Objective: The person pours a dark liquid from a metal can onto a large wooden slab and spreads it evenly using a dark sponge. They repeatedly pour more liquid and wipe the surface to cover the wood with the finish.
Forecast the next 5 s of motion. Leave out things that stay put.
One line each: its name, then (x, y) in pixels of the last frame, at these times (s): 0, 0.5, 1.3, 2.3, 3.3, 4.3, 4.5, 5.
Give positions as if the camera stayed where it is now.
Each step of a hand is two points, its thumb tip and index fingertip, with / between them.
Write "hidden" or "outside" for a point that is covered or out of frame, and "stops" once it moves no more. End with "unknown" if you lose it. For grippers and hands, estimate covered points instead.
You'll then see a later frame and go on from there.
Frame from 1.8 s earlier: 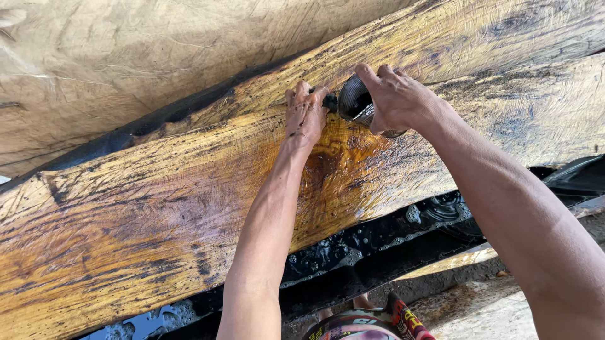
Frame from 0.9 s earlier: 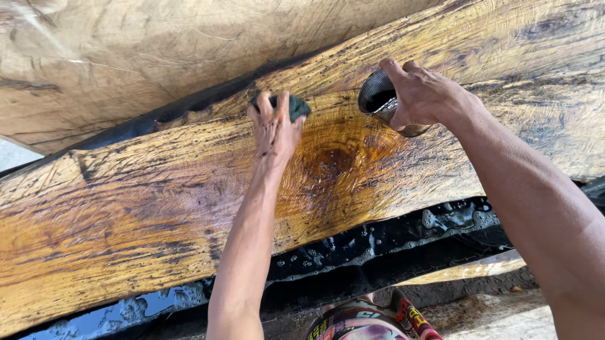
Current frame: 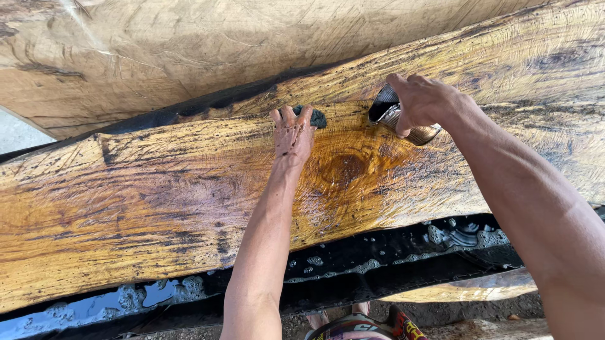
metal can: (402, 115) (401, 117) (402, 116) (403, 103) (424, 256) hidden hidden (387, 256)
right hand: (398, 137)/(392, 88) (396, 136)/(387, 89) (398, 136)/(386, 89) (405, 117)/(378, 79) (446, 276)/(428, 227) (397, 235)/(385, 216) (395, 245)/(381, 222) (403, 280)/(387, 229)

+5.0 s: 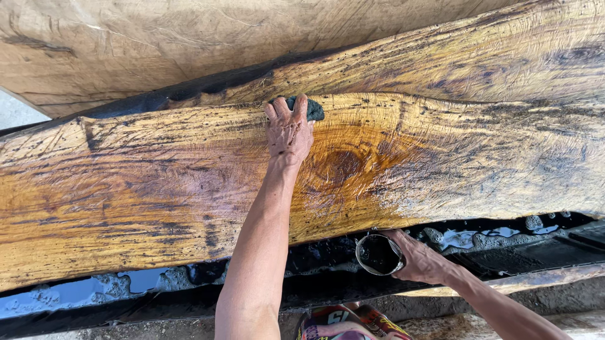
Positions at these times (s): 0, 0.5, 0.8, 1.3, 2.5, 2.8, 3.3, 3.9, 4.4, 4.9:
metal can: (380, 254) (412, 243) (466, 172) (474, 115) (472, 125) (464, 124) (409, 97) (347, 79) (340, 79) (323, 71)
dark green sponge: (302, 110) (301, 109) (300, 110) (302, 110) (302, 110) (302, 110) (303, 110) (303, 108) (289, 111) (264, 121)
left hand: (310, 124)/(302, 97) (311, 124)/(302, 97) (312, 123)/(303, 96) (313, 123)/(304, 95) (313, 125)/(304, 97) (314, 125)/(304, 97) (314, 125)/(305, 96) (316, 122)/(306, 91) (289, 108)/(288, 100) (263, 121)/(266, 108)
right hand: (394, 279)/(382, 227) (417, 281)/(422, 212) (459, 207)/(498, 146) (467, 152)/(505, 91) (471, 159)/(502, 96) (466, 159)/(494, 93) (423, 133)/(431, 66) (365, 113)/(361, 42) (356, 112)/(346, 42) (341, 104)/(327, 35)

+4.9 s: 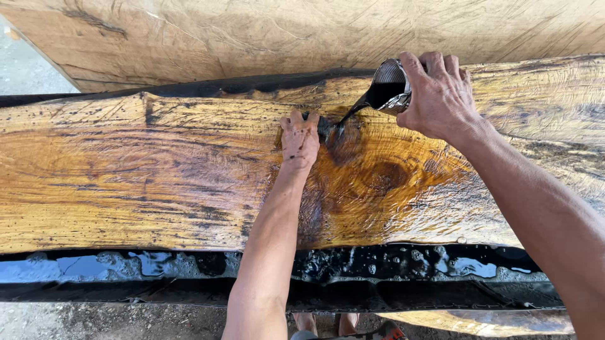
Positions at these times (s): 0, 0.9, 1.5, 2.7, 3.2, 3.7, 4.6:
metal can: (391, 88) (360, 83) (350, 92) (390, 267) hidden hidden (390, 224)
dark green sponge: (312, 127) (321, 123) (316, 120) (268, 121) (269, 120) stops
left hand: (312, 126)/(316, 115) (317, 130)/(321, 115) (318, 132)/(323, 120) (288, 131)/(278, 112) (289, 133)/(279, 110) stops
right hand: (402, 120)/(404, 57) (372, 110)/(365, 54) (366, 118)/(353, 66) (405, 286)/(399, 246) (382, 257)/(378, 229) (368, 269)/(368, 231) (385, 257)/(406, 202)

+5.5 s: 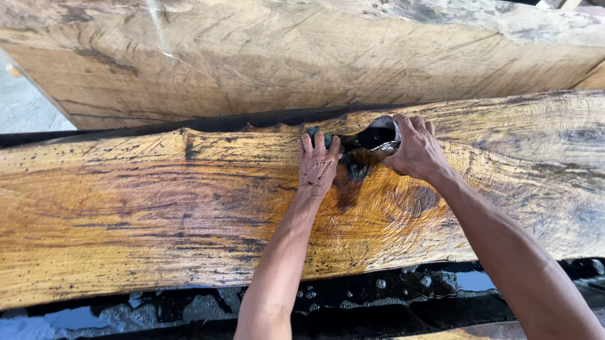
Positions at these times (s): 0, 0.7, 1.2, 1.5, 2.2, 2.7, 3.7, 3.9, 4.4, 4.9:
metal can: (382, 137) (381, 139) (380, 140) (387, 141) (439, 142) (459, 150) (374, 149) (352, 147) (321, 137) (371, 209)
dark green sponge: (322, 141) (322, 145) (314, 144) (324, 147) (388, 152) (366, 147) (286, 161) (276, 163) (261, 160) (256, 162)
left hand: (336, 155)/(335, 138) (329, 157)/(333, 142) (331, 157)/(327, 135) (335, 163)/(339, 140) (404, 163)/(404, 147) (372, 149)/(376, 138) (298, 177)/(296, 154) (287, 178)/(285, 156) (266, 172)/(274, 153) (260, 168)/(263, 154)
right hand: (387, 164)/(399, 115) (385, 164)/(396, 113) (383, 164)/(393, 116) (394, 166)/(401, 117) (451, 161)/(451, 117) (459, 174)/(471, 127) (388, 169)/(373, 126) (364, 167)/(352, 125) (332, 153)/(309, 120) (375, 237)/(386, 193)

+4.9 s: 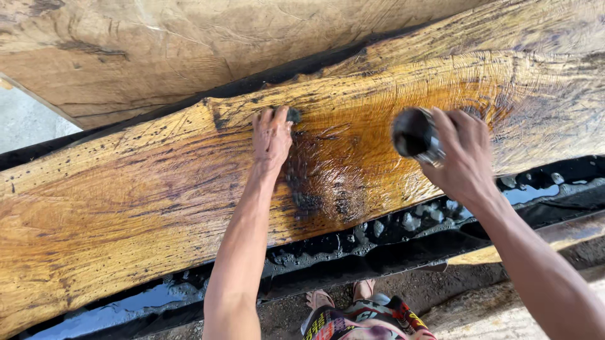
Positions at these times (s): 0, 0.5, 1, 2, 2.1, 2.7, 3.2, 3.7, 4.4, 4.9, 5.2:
metal can: (418, 135) (513, 206) (488, 202) hidden hidden hidden (444, 211) (447, 214) (375, 123) (325, 82) (321, 75)
dark green sponge: (283, 116) (238, 151) (235, 152) (248, 146) (249, 145) (248, 144) (245, 144) (239, 146) (251, 119) (273, 90) (281, 93)
left hand: (288, 122)/(288, 107) (257, 169)/(239, 137) (253, 166)/(237, 137) (269, 153)/(249, 134) (268, 153)/(249, 134) (266, 154)/(248, 130) (269, 152)/(245, 129) (262, 156)/(241, 130) (276, 133)/(256, 103) (309, 108)/(292, 74) (296, 106)/(289, 101)
right hand: (425, 163)/(434, 113) (505, 230)/(528, 193) (495, 217)/(500, 181) (454, 210)/(448, 185) (451, 208)/(445, 185) (447, 214)/(432, 186) (453, 229)/(443, 184) (459, 234)/(458, 185) (374, 152)/(391, 88) (335, 108)/(333, 44) (332, 102)/(329, 37)

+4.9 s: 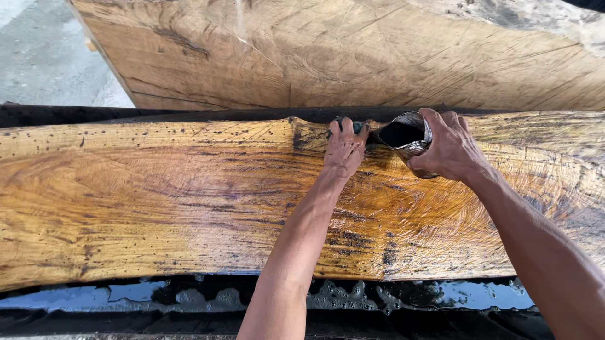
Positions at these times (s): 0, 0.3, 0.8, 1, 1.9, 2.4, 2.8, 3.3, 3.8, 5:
metal can: (408, 140) (407, 133) (435, 132) (422, 133) (330, 108) (304, 104) (289, 108) (289, 129) (290, 131) (297, 128)
dark green sponge: (348, 129) (350, 134) (369, 140) (362, 139) (272, 127) (234, 126) (212, 129) (208, 133) (207, 133) (189, 207)
left hand: (376, 156)/(371, 122) (361, 150)/(355, 143) (377, 144)/(380, 136) (370, 154)/(373, 134) (286, 138)/(278, 109) (241, 129)/(237, 106) (227, 140)/(212, 113) (229, 141)/(207, 113) (219, 139)/(214, 112) (196, 223)/(195, 196)
right hand: (412, 165)/(426, 110) (412, 159)/(425, 102) (438, 160)/(451, 105) (421, 160)/(436, 100) (339, 136)/(339, 79) (313, 132)/(311, 76) (298, 136)/(295, 81) (293, 155)/(303, 103) (293, 161)/(305, 109) (292, 157)/(320, 109)

